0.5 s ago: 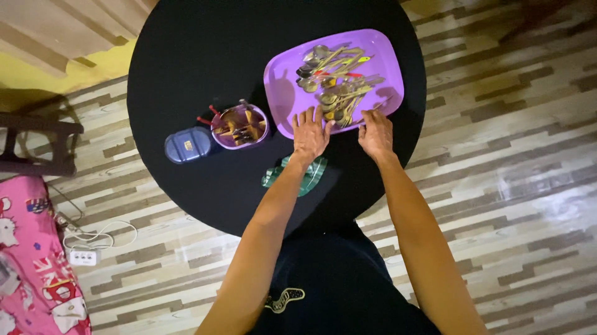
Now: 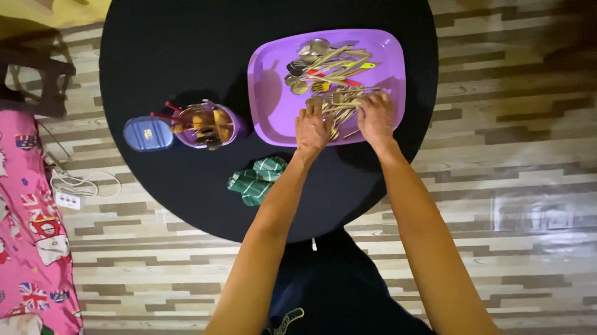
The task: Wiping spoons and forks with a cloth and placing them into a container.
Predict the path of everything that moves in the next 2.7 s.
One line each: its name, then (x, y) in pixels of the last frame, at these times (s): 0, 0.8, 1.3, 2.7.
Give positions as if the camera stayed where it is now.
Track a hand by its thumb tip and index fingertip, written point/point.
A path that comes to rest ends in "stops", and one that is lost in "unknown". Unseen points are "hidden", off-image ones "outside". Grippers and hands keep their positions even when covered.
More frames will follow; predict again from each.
silver fork: hidden hidden (260, 135) (209, 180)
green checked cloth: (257, 180) (257, 180) (257, 180) (314, 176)
left hand: (330, 119)/(318, 100) (321, 104)/(319, 91) (264, 163)/(269, 159) (216, 208)/(223, 208)
right hand: (357, 107)/(357, 99) (352, 98)/(350, 97) (271, 158)/(273, 151) (312, 183)/(310, 173)

